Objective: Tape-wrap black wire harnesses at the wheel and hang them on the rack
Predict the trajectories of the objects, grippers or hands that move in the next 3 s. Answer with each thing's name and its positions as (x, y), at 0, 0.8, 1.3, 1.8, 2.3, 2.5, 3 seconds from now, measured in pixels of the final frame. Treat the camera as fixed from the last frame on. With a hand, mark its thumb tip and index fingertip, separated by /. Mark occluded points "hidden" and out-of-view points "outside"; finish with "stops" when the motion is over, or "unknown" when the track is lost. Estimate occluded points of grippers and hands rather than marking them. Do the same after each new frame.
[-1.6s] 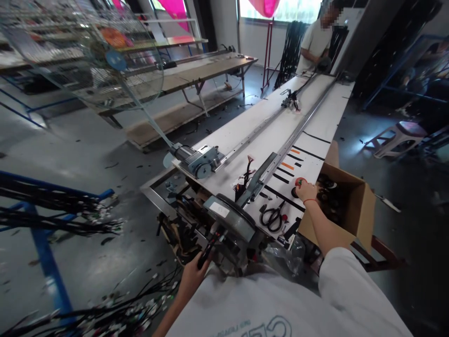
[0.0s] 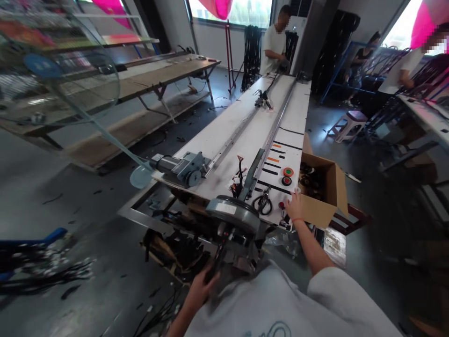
right hand: (287, 200)/(288, 193) (284, 186)/(289, 181) (281, 199)/(295, 199) stops

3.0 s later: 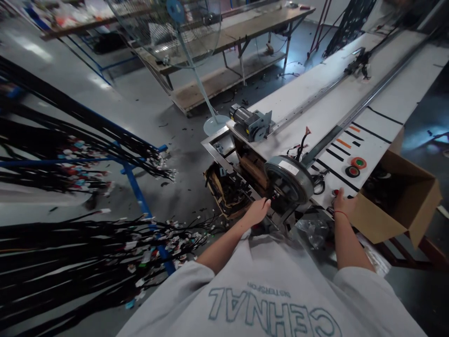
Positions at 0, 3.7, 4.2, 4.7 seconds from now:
black wire harness with connectors: (297, 157) hidden (307, 159) (308, 158)

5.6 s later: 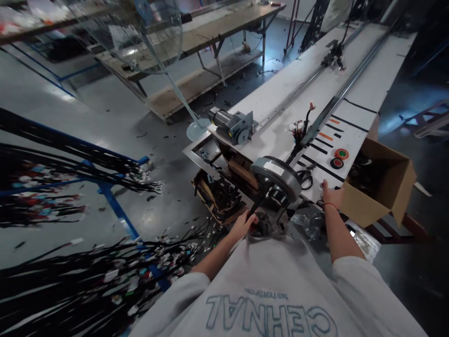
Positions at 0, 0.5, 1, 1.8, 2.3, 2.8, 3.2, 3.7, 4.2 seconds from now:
black wire harness with connectors: (292, 155) (293, 155) (292, 155) (294, 154) (296, 153) (296, 152) (298, 151) stops
left hand: (258, 213)/(257, 210) (255, 210)/(253, 219) (251, 214)/(254, 216) (253, 209)/(254, 215) (263, 204)/(260, 205) (236, 231)/(235, 231) (239, 218)/(241, 221) (253, 215)/(251, 219) (242, 228)/(243, 232)

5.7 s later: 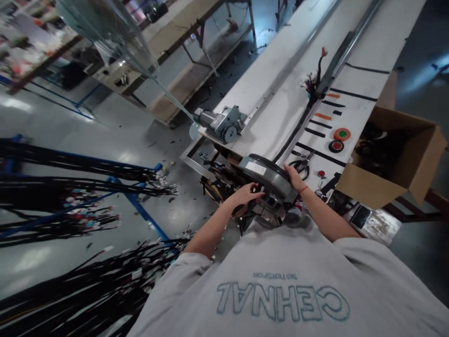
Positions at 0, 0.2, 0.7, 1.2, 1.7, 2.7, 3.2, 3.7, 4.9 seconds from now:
black-handled scissors: (302, 167) (301, 168) (285, 225) (305, 221) (311, 205) (302, 168) stops
left hand: (265, 194)/(262, 191) (259, 190)/(254, 187) (246, 180)/(241, 175) (248, 187)/(247, 200) (254, 184)/(254, 185) (244, 191)/(240, 189) (243, 200)/(238, 207) unknown
right hand: (283, 162)/(278, 173) (290, 168)/(293, 169) (275, 213)/(277, 219) (299, 206)/(305, 232) (309, 191)/(311, 215) (339, 139)/(340, 137) (337, 143)/(339, 138) (336, 144)/(340, 137) (333, 146)/(342, 135)

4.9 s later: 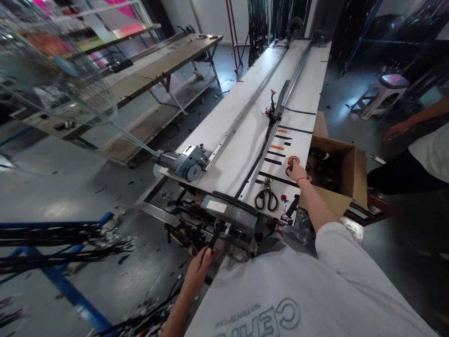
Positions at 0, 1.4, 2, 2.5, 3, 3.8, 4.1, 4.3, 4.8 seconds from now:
left hand: (212, 248)/(216, 253) (217, 250)/(219, 253) (221, 244)/(222, 248) (215, 248)/(217, 252) (209, 244)/(211, 249) (205, 241)/(209, 245) (207, 238)/(210, 240) (208, 234)/(210, 236) (219, 239)/(222, 236)
right hand: (288, 170)/(294, 161) (286, 170)/(293, 160) (287, 179)/(290, 169) (280, 192)/(279, 184) (237, 253)/(226, 249) (225, 231)/(220, 230) (226, 235)/(220, 235) (223, 237)/(217, 236) (219, 230)/(211, 229)

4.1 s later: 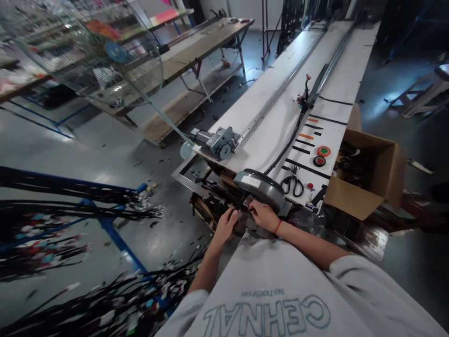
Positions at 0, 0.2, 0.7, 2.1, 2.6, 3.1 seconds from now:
left hand: (237, 211)/(238, 214) (239, 208)/(238, 211) (245, 215)/(247, 213) (236, 244)/(235, 253) (232, 250)/(235, 255) (238, 236)/(241, 237)
right hand: (252, 213)/(247, 211) (250, 214)/(244, 212) (246, 207)/(240, 205) unknown

